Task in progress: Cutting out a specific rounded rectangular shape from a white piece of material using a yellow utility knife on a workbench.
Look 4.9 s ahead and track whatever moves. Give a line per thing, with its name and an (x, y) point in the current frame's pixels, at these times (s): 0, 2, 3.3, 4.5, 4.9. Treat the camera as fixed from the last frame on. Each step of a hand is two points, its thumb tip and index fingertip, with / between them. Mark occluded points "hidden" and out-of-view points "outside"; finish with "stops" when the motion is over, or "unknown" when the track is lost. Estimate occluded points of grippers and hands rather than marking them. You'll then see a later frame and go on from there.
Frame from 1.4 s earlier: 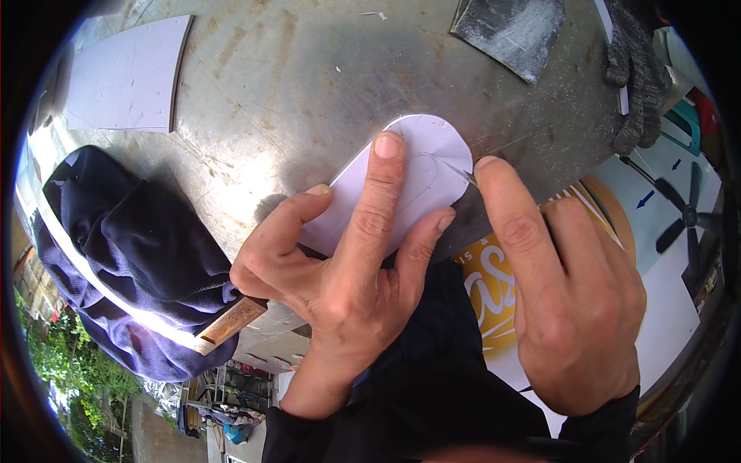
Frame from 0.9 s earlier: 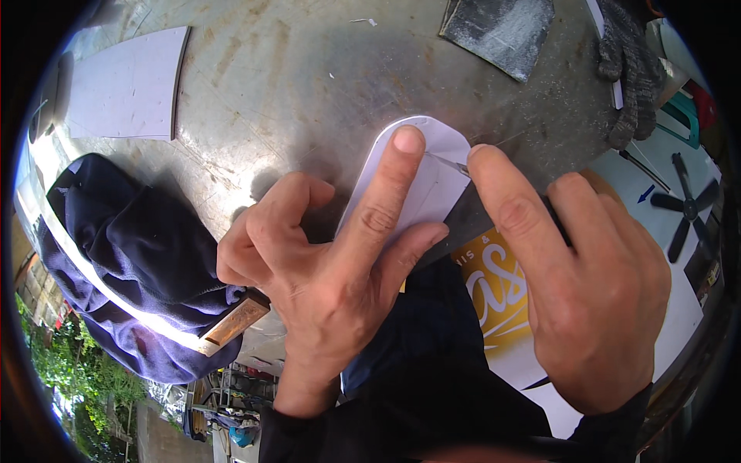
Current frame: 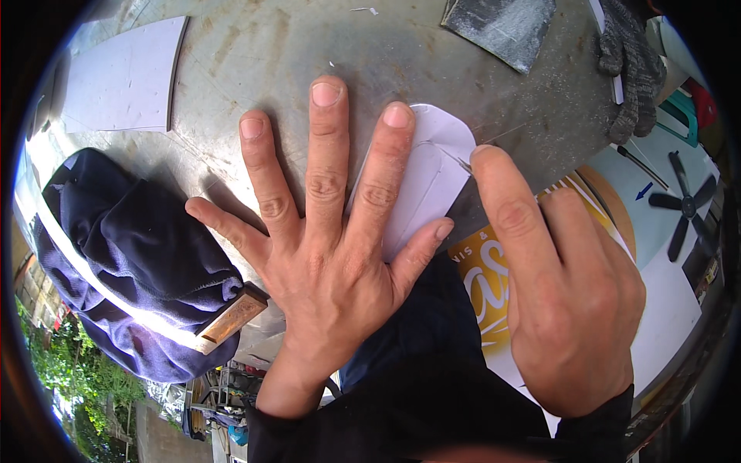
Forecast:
yellow and black utility knife: (515, 197) (509, 204) (536, 158) (516, 183) (518, 183)
left hand: (441, 216)/(376, 113) (445, 223)/(367, 117) (461, 225)/(373, 104) (451, 232)/(361, 115) unknown
right hand: (532, 239)/(494, 162) (525, 237)/(494, 168) (524, 211)/(476, 129) (505, 226)/(463, 143) unknown

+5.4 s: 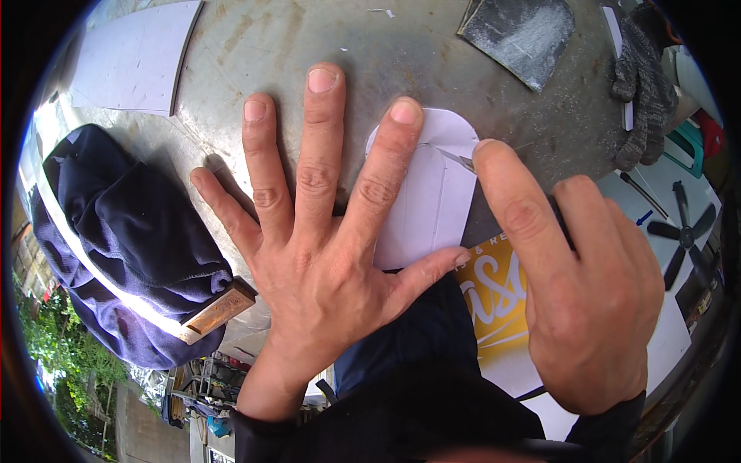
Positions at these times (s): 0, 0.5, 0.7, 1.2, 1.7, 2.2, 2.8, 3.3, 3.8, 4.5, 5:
white rounded rectangular piece: (420, 188) (422, 187) (424, 185) (429, 184) (432, 185) (433, 185) hidden hidden hidden (441, 181) (438, 182)
yellow and black utility knife: (536, 197) (539, 198) (540, 198) (537, 204) (547, 202) (549, 188) (537, 204) (535, 206) (531, 213) (530, 222) (523, 226)
left hand: (458, 239)/(385, 110) (462, 239)/(387, 109) (465, 238)/(388, 108) (467, 237)/(392, 106) (463, 255)/(401, 123) (468, 247)/(393, 114) unknown
right hand: (533, 236)/(494, 152) (530, 236)/(495, 153) (520, 235)/(494, 150) (535, 237)/(510, 160) (533, 238)/(517, 153) (540, 229)/(500, 146) (540, 231)/(501, 150) (544, 237)/(514, 160) (533, 242)/(518, 162) (534, 253)/(520, 167) (534, 255)/(517, 170)

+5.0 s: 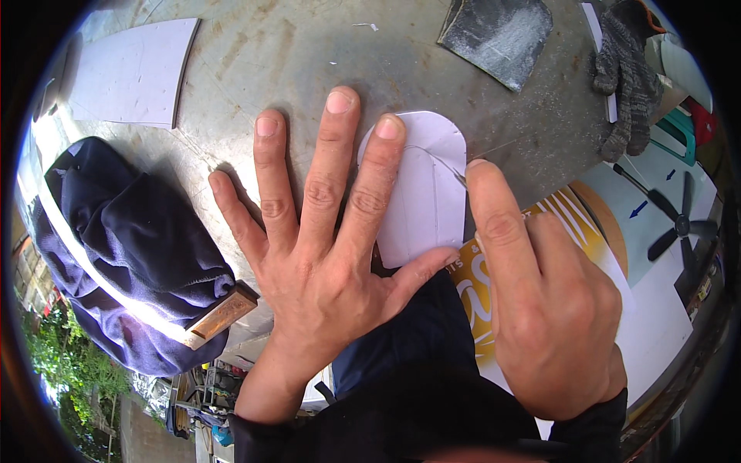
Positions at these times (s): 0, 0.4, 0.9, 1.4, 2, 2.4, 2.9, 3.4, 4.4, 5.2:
yellow and black utility knife: (500, 226) (497, 229) (490, 232) (484, 238) (466, 228) (460, 229) (476, 227) (479, 223) (470, 227) (469, 231)
right hand: (514, 253)/(491, 173) (509, 251)/(490, 173) (499, 253)/(487, 174) (486, 256)/(486, 176) (473, 266)/(481, 180) (468, 269)/(479, 184) (491, 265)/(485, 183) (489, 249)/(479, 165) (476, 265)/(485, 186) (472, 265)/(485, 190)

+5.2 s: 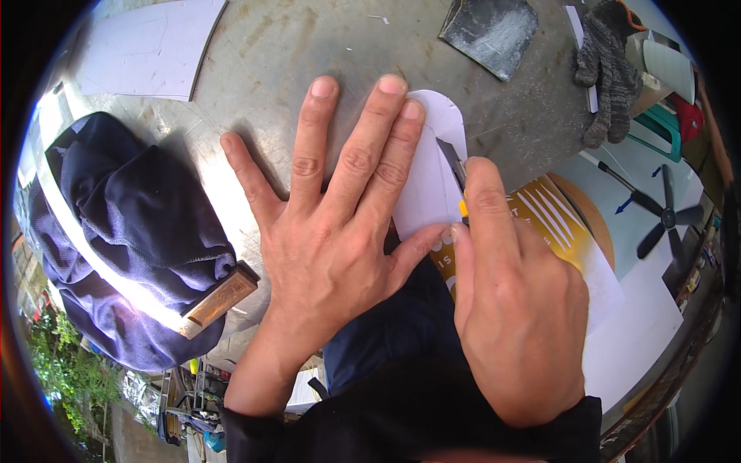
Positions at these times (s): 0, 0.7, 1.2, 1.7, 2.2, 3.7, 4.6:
white rounded rectangular piece: (421, 164) (416, 161) (384, 148) (382, 144) (389, 148) (397, 147) (397, 143)
yellow and black utility knife: (465, 208) (586, 200) (551, 191) (524, 126) (527, 109) (511, 80) (529, 88)
right hand: (469, 242)/(479, 170) (574, 216)/(578, 150) (564, 203)/(551, 157) (545, 141)/(503, 93) (530, 138)/(485, 96) (525, 150)/(472, 84) (536, 146)/(474, 83)

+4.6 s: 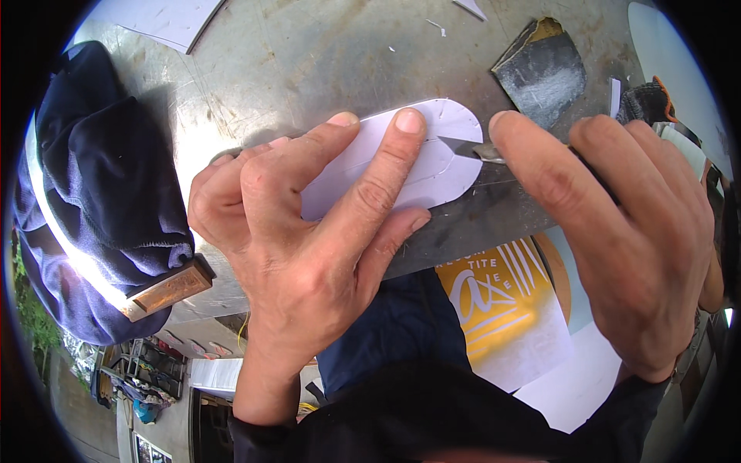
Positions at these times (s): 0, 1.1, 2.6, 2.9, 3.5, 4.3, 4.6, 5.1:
yellow and black utility knife: (564, 154) (548, 145) (548, 140) (538, 147) (537, 147) (539, 147) (536, 145) (535, 153)
left hand: (402, 224)/(395, 130) (397, 223)/(393, 135) (409, 227)/(366, 122) (410, 226)/(367, 121) (410, 227)/(370, 125) (411, 230)/(373, 125) (409, 231)/(370, 126) (408, 236)/(373, 141)
right hand: (549, 212)/(512, 131) (543, 198)/(503, 129) (544, 188)/(497, 114) (531, 192)/(481, 123) (532, 190)/(480, 126) (536, 200)/(486, 124) (530, 213)/(488, 122) (536, 207)/(495, 130)

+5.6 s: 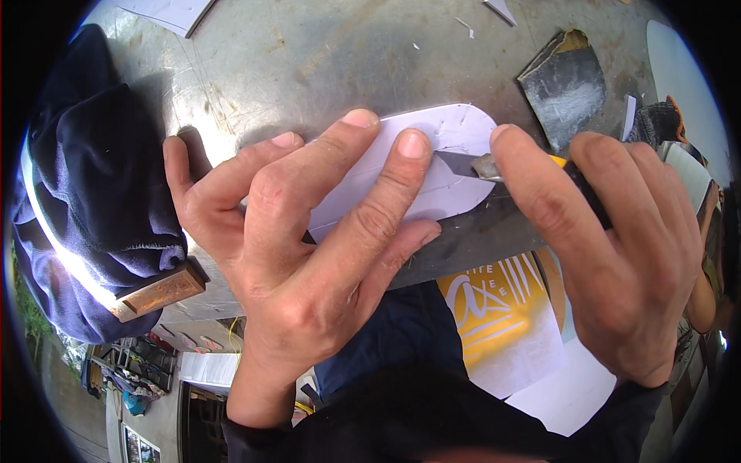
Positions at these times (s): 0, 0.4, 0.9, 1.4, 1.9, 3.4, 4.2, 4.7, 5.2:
white rounded rectangular piece: (408, 171) (409, 171) (405, 171) (402, 168) (408, 167) (417, 175) stops
yellow and black utility knife: (560, 166) (564, 159) (569, 163) (565, 158) (576, 166) (558, 176) (571, 185) (574, 190) (566, 211)
left hand: (414, 242)/(395, 150) (415, 240)/(395, 150) (408, 237)/(393, 148) (419, 237)/(402, 141) (415, 234)/(402, 142) (424, 227)/(423, 117) (433, 224)/(430, 114) (429, 220)/(435, 118) (433, 221)/(437, 115)
right hand: (552, 218)/(515, 137) (559, 218)/(523, 131) (559, 215)/(522, 133) (549, 225)/(521, 130) (565, 217)/(528, 130) (572, 220)/(529, 135) (576, 224)/(527, 132) (584, 232)/(517, 122) (571, 244)/(530, 133)

